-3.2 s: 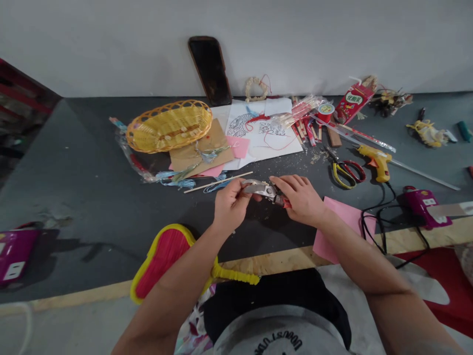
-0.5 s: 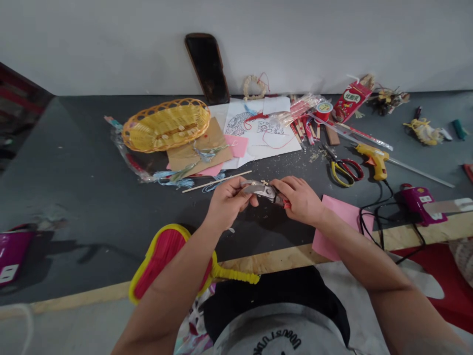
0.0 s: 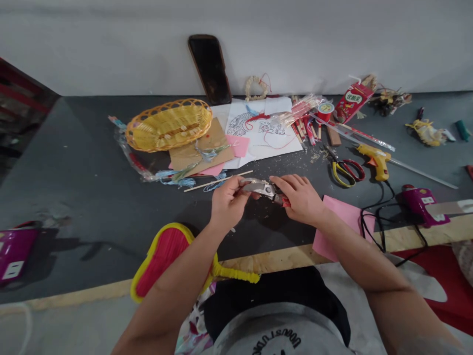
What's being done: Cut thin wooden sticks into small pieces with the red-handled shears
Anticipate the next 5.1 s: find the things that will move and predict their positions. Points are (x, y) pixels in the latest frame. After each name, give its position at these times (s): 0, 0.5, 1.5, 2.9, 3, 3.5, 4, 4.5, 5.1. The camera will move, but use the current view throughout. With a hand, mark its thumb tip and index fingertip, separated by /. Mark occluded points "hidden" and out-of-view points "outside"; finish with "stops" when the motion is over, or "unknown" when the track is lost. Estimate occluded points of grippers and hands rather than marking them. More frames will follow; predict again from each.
red-handled shears: (275, 194) (274, 194) (275, 195) (275, 193) (275, 192) (275, 195) (274, 197) (283, 183) (285, 180)
left hand: (253, 187)/(253, 191) (258, 187)/(254, 190) (260, 191)/(251, 194) (260, 187)/(255, 189) (257, 185)/(255, 187) (261, 189)/(250, 195) (256, 187)/(253, 191) (252, 176)/(245, 177) (261, 184)/(258, 183)
right hand: (286, 200)/(268, 178) (286, 202)/(269, 184) (286, 201)/(268, 182) (286, 201)/(270, 184) (285, 200)/(270, 183) (287, 199)/(268, 181) (284, 202)/(269, 189) (287, 191)/(279, 184) (289, 191)/(299, 193)

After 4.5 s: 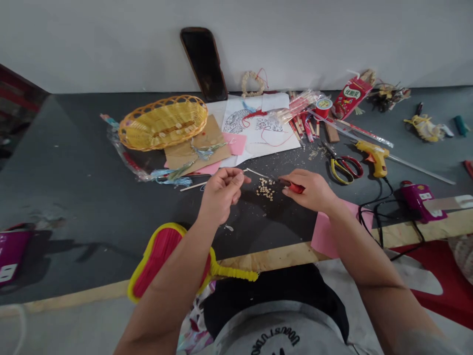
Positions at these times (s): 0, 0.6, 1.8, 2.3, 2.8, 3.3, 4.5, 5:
red-handled shears: (282, 181) (283, 178) (295, 169) (294, 169) (294, 167) (301, 160) (273, 188) (271, 190)
short thin wooden stick: (245, 172) (254, 183) (250, 177) (257, 190) (259, 181) (257, 181) (245, 173) (248, 174)
left hand: (249, 175)/(243, 176) (259, 182)/(256, 181) (248, 182)/(253, 178) (258, 193)/(263, 188) (254, 184)/(259, 183) (255, 183)/(259, 182) (249, 176)/(249, 176) (250, 179)/(254, 181)
right hand: (285, 189)/(277, 182) (287, 189)/(298, 191) (276, 183)/(262, 180) (298, 171)/(297, 166) (301, 168)/(297, 165) (299, 163)/(304, 173) (285, 199)/(274, 195) (282, 199)/(272, 196)

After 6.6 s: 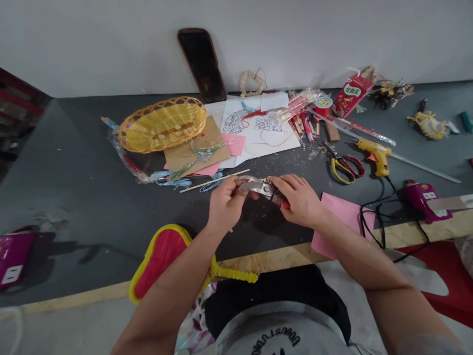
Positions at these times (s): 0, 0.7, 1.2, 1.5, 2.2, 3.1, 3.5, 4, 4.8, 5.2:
left hand: (252, 182)/(255, 188) (252, 184)/(251, 188) (256, 186)/(253, 189) (256, 186)/(255, 187) (251, 187)/(257, 193) (252, 189)/(254, 190) (253, 186)/(256, 192) (249, 188)/(252, 190) (247, 188)/(253, 189) (248, 193)/(255, 195)

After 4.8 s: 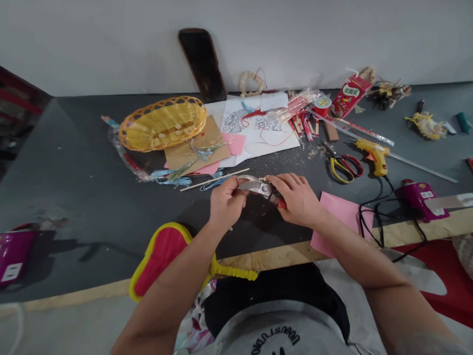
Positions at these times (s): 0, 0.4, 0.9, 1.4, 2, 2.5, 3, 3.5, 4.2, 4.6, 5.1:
left hand: (247, 186)/(253, 188) (248, 192)/(255, 194) (253, 184)/(252, 185) (247, 193)/(257, 192) (251, 185)/(251, 186) (247, 194)/(256, 194) (248, 191)/(255, 193) (253, 191)/(257, 190) (256, 190)/(254, 190) (257, 187)/(256, 188) (250, 192)/(256, 190)

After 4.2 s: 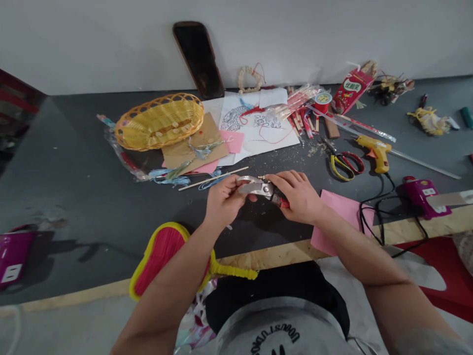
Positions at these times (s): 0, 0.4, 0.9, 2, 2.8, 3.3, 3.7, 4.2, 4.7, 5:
red-handled shears: (272, 193) (272, 193) (272, 193) (272, 194) (272, 194) (272, 194) (272, 194) (281, 178) (304, 162) (303, 161)
short thin wooden stick: hidden hidden hidden hidden hidden hidden hidden (249, 178) (239, 170) (236, 168)
left hand: (255, 189)/(252, 189) (255, 186)/(255, 187) (249, 191)/(255, 189) (250, 188)/(256, 192) (250, 184)/(252, 188) (256, 188)/(253, 191) (256, 185)/(255, 189) (247, 178)/(248, 185) (242, 171)/(239, 174) (237, 171)/(238, 173)
right hand: (281, 200)/(265, 177) (281, 203)/(266, 183) (281, 200)/(265, 176) (281, 202)/(265, 180) (280, 202)/(265, 180) (281, 202)/(265, 177) (281, 203)/(266, 183) (283, 188)/(274, 172) (295, 165)/(296, 154) (272, 162)/(257, 155)

